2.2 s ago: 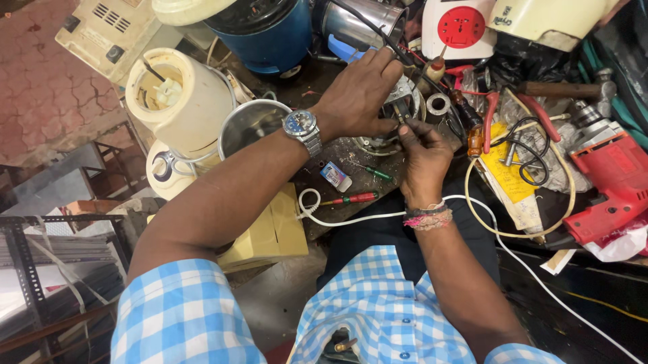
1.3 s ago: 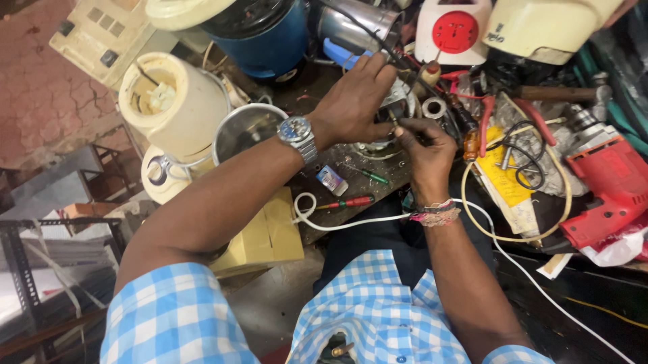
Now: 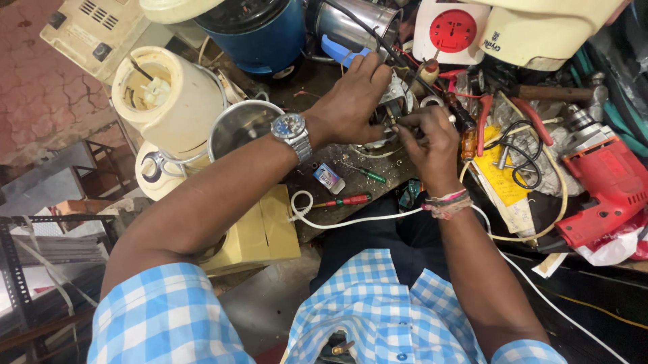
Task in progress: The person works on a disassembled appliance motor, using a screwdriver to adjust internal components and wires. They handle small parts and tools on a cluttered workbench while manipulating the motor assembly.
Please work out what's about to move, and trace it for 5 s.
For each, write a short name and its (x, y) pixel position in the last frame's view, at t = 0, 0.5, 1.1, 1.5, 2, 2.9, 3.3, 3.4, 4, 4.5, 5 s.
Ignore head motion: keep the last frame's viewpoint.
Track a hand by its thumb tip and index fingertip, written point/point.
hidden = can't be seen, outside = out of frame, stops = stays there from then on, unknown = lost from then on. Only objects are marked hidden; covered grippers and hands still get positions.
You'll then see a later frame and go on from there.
metal appliance motor assembly: (385, 114) (378, 109) (380, 111) (376, 112) (376, 112) (376, 112) (383, 104) (381, 104) (386, 105) (372, 106) (371, 104)
left hand: (381, 127)/(384, 77) (369, 67)/(361, 51) (354, 66)/(351, 80) (343, 19)/(340, 25) (354, 31)/(321, 12) (386, 58)/(375, 21) (384, 63)/(377, 44) (388, 73)/(379, 50) (385, 124)/(378, 57) (366, 121)/(382, 58) (366, 120)/(383, 57)
right hand: (398, 127)/(405, 122) (413, 133)/(421, 123) (407, 138)/(420, 110) (388, 184)/(411, 150) (399, 128)/(404, 123) (365, 159)/(358, 153) (412, 148)/(409, 138) (410, 151)/(410, 141) (415, 117)/(418, 105) (401, 116)/(390, 105) (399, 116)/(397, 107)

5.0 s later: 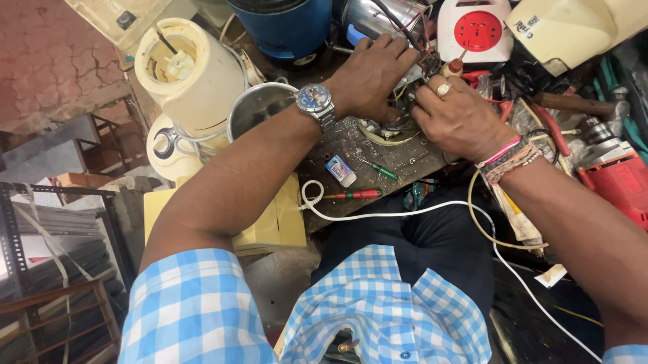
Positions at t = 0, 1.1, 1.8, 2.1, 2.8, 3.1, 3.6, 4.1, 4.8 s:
left hand: (388, 118)/(413, 56) (379, 121)/(384, 109) (400, 115)/(422, 63) (397, 117)/(420, 61) (397, 124)/(416, 63) (397, 123)/(417, 64) (400, 120)/(415, 66) (406, 118)/(418, 62) (407, 116)/(421, 60)
right hand: (425, 117)/(424, 108) (419, 125)/(429, 123) (416, 119)/(427, 116) (413, 133)/(433, 119) (420, 132)/(426, 123) (417, 120)/(422, 113) (420, 119)/(422, 114) (417, 122)/(420, 111) (416, 120)/(421, 108)

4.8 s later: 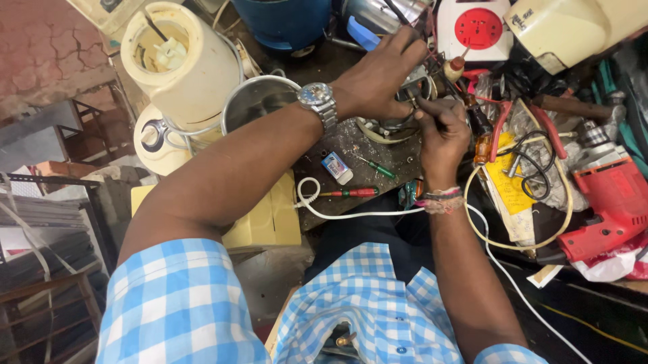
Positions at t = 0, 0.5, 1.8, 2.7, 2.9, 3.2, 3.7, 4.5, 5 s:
metal appliance motor assembly: (404, 101) (402, 101) (403, 99) (400, 91) (406, 93) (419, 82) (418, 75) (410, 78) (399, 99)
left hand: (407, 110)/(423, 53) (407, 111)/(425, 50) (400, 110)/(419, 49) (367, 56)/(377, 39) (374, 56)/(381, 41) (394, 64)/(406, 44) (393, 63)/(399, 39) (397, 38)/(399, 42) (404, 53)/(391, 51)
right hand: (415, 114)/(421, 101) (419, 113)/(422, 98) (418, 105)/(422, 94) (380, 126)/(449, 84) (393, 125)/(451, 80) (439, 96)/(450, 53) (447, 78)/(442, 44) (413, 104)/(448, 66) (405, 150)/(431, 118)

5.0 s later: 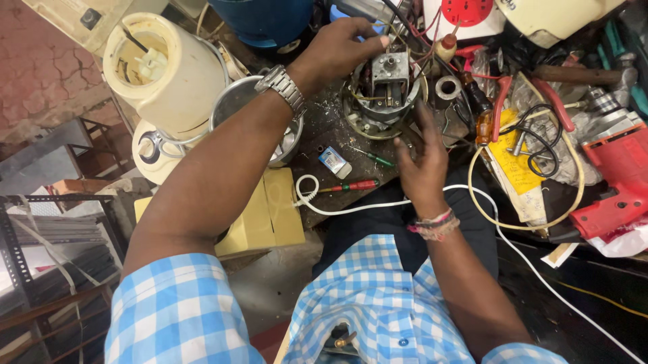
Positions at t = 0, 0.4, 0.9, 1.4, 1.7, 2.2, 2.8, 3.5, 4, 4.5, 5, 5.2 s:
left hand: (386, 42)/(374, 41) (344, 58)/(344, 54) (344, 56)/(345, 49) (357, 38)/(348, 32) (362, 21)/(351, 20) (355, 22)/(347, 19) (366, 30)/(352, 34) (365, 32)/(356, 28) (366, 28)/(357, 23) (366, 23)/(358, 18) (362, 20)/(355, 13) (360, 19)/(356, 12)
right hand: (398, 143)/(421, 107) (403, 141)/(411, 126) (360, 157)/(366, 150) (313, 176)/(324, 162) (405, 146)/(410, 137) (449, 71)/(412, 47) (436, 49)/(385, 17) (458, 112)/(453, 110) (484, 139)/(497, 113) (508, 137)/(515, 127) (425, 163)/(428, 149) (404, 163)/(412, 146)

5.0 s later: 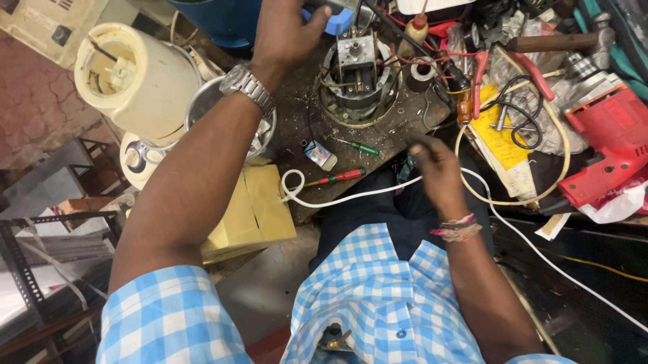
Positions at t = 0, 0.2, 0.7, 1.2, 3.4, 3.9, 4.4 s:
thin black wire piece: (308, 116) (308, 116) (308, 116) (308, 116) hidden hidden (354, 144)
right hand: (410, 150)/(412, 136) (387, 153)/(394, 135) (372, 126)/(373, 123) (409, 127)/(400, 127) (313, 151)/(315, 146) (352, 162)/(356, 152) (366, 160)/(365, 143)

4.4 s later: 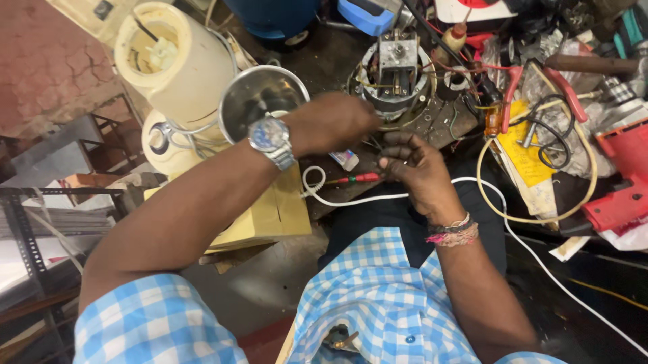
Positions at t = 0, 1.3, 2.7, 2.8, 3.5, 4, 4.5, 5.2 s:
thin black wire piece: (377, 145) (394, 137) (376, 121) (378, 127) (371, 179) (350, 145) (351, 120) (352, 109)
left hand: (365, 134)/(371, 128) (367, 121)/(368, 123) (358, 118)/(364, 115) (361, 121)/(368, 119) (357, 139)/(354, 140) (319, 124)/(323, 113) (321, 111)/(325, 108) (333, 105)/(331, 96)
right hand: (387, 162)/(387, 144) (414, 149)/(412, 141) (439, 157)/(446, 134) (418, 156)/(429, 127) (373, 215)/(373, 220) (359, 170)/(362, 164) (364, 160)/(367, 151) (342, 137)/(347, 126)

